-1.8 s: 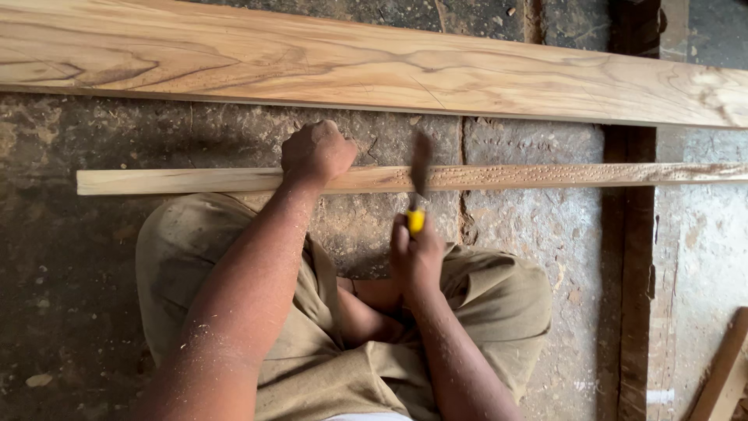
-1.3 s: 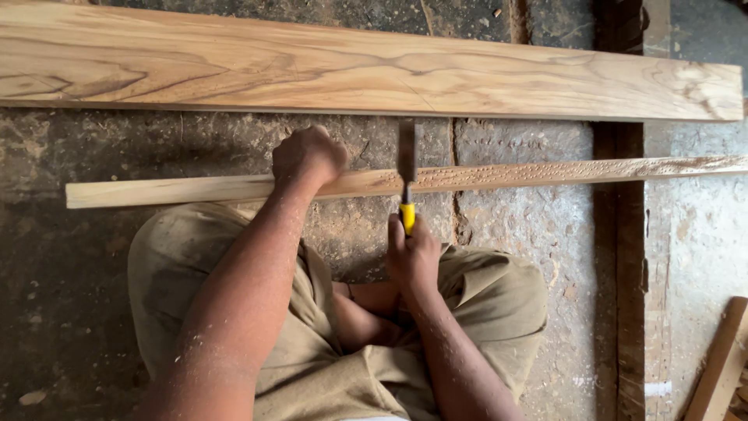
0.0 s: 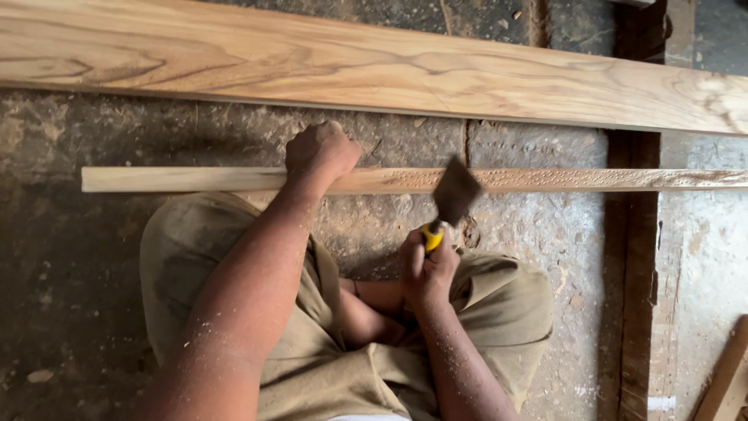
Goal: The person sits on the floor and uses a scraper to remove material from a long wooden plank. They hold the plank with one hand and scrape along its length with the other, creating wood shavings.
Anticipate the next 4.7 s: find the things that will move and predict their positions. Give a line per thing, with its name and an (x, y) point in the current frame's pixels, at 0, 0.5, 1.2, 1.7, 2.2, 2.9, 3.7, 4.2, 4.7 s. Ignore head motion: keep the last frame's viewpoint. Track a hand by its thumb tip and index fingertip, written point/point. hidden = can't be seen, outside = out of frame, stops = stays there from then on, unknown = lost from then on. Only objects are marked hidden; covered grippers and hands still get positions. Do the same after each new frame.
wide chisel scraper with yellow and black handle: (442, 219) (398, 189) (428, 209) (417, 199) (435, 210) (408, 196) (419, 198) (413, 219) (396, 201)
left hand: (345, 150)/(336, 158) (339, 152)/(333, 159) (345, 150)/(336, 161) (343, 145)/(336, 159) (339, 150)/(332, 163) (337, 147)/(330, 158) (338, 138)/(335, 154) (334, 131)/(336, 150) (333, 135)/(336, 153)
right hand: (414, 232)/(413, 234) (394, 221)/(402, 232) (413, 230)/(411, 232) (405, 232)/(408, 237) (411, 227)/(406, 232) (393, 222)/(395, 223) (397, 223)/(398, 225) (393, 234)/(395, 236) (390, 231)/(396, 237)

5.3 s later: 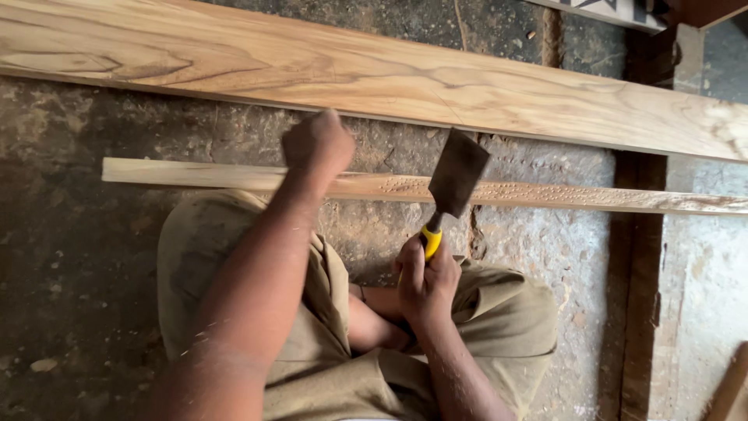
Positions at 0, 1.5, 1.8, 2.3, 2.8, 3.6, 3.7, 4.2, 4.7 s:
long narrow wooden strip: (425, 188) (448, 184) (449, 188) (448, 189) (448, 188) (448, 185) (447, 185) (466, 186) (449, 187)
wide chisel scraper with yellow and black handle: (439, 215) (410, 188) (389, 192) (413, 195) (409, 215) (379, 200) (386, 197) (420, 212) (384, 195)
left hand: (336, 130)/(329, 137) (324, 139)/(319, 157) stops
right hand: (416, 243)/(411, 251) (395, 219)/(396, 227) (385, 223)/(395, 232) (391, 223)/(394, 224) (388, 229)/(389, 233) (374, 230)/(383, 235) (377, 227)/(384, 236) (395, 232)/(393, 236) (375, 226)/(383, 227)

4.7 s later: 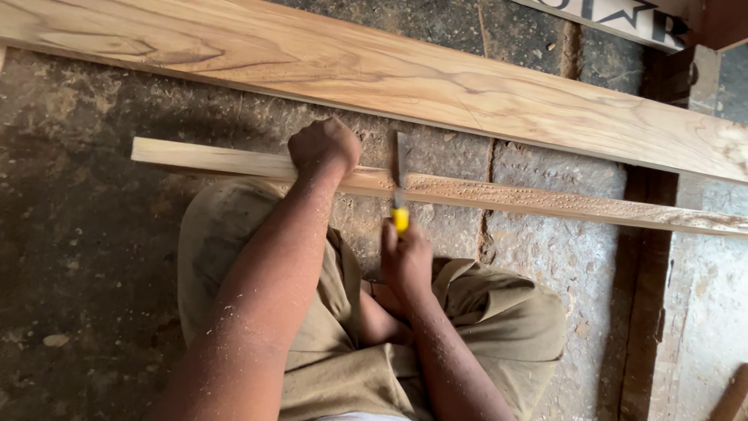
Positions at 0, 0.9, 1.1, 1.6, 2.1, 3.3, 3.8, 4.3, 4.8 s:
long narrow wooden strip: (463, 193) (463, 192) (464, 193) (457, 193) (465, 190) (586, 202) (561, 203) (567, 198) (571, 198)
wide chisel scraper with yellow and black handle: (400, 196) (412, 198) (396, 193) (393, 200) (432, 198) (535, 225) (572, 235) (516, 223) (483, 202)
left hand: (343, 138)/(335, 158) (343, 137)/(340, 157) (344, 143)/(335, 161) (342, 138)/(336, 159) (326, 98)/(330, 102) (339, 120)/(324, 123) (332, 123)/(319, 131) (328, 121)/(318, 125) (335, 121)/(326, 128)
right hand: (389, 226)/(396, 228) (391, 224)/(392, 225) (388, 224)/(393, 231) (384, 229)/(387, 237) (411, 227)/(403, 235) (496, 252)/(494, 252) (518, 244)/(519, 243) (486, 232)/(486, 233) (468, 228)/(474, 234)

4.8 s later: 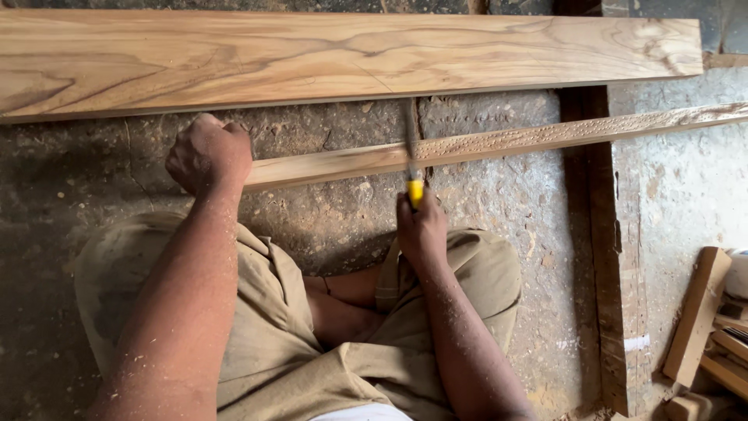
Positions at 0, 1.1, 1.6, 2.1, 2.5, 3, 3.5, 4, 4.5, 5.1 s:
long narrow wooden strip: (497, 144) (497, 146) (498, 143) (502, 149) (519, 145) (503, 148) (500, 146) (495, 151) stops
wide chisel scraper with yellow and black handle: (414, 170) (430, 181) (418, 167) (450, 183) (455, 186) (446, 191) (407, 174) (440, 181) (434, 196) (401, 177)
right hand: (405, 200)/(413, 205) (412, 203)/(416, 203) (407, 201)/(413, 207) (422, 202)/(421, 200) (421, 198)/(419, 199) (419, 202)/(410, 205) (397, 207)/(401, 212) (412, 202)/(404, 200) (400, 195)/(395, 202) (388, 206)/(392, 211)

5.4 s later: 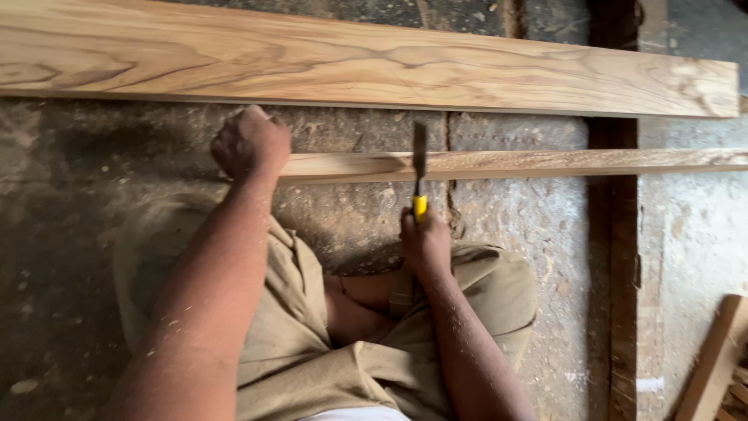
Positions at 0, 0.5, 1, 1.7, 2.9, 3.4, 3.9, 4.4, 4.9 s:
wide chisel scraper with yellow and black handle: (420, 184) (459, 187) (455, 203) (454, 191) (448, 198) (401, 177) (403, 175) (458, 197) (425, 198)
right hand: (409, 219)/(416, 220) (432, 207)/(424, 210) (426, 208)/(415, 210) (421, 210)/(418, 210) (414, 210)/(412, 211) (398, 210)/(401, 219) (397, 210)/(402, 219) (427, 213)/(421, 218) (408, 219)/(410, 221)

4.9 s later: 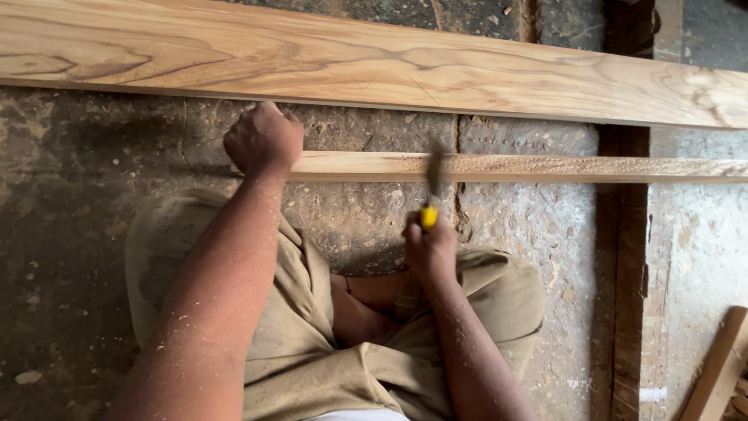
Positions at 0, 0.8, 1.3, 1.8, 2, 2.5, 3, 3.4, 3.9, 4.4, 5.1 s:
wide chisel scraper with yellow and black handle: (431, 196) (437, 187) (438, 179) (477, 196) (443, 188) (470, 190) (439, 193) (442, 192) (429, 185) (396, 175) (423, 191)
right hand: (413, 217)/(415, 218) (424, 219)/(425, 222) (425, 208)/(427, 211) (446, 215)/(440, 211) (427, 216)/(431, 220) (442, 215)/(438, 214) (408, 213)/(410, 215) (413, 210)/(414, 213) (408, 206)/(407, 208) (390, 209)/(395, 212) (407, 215)/(407, 216)

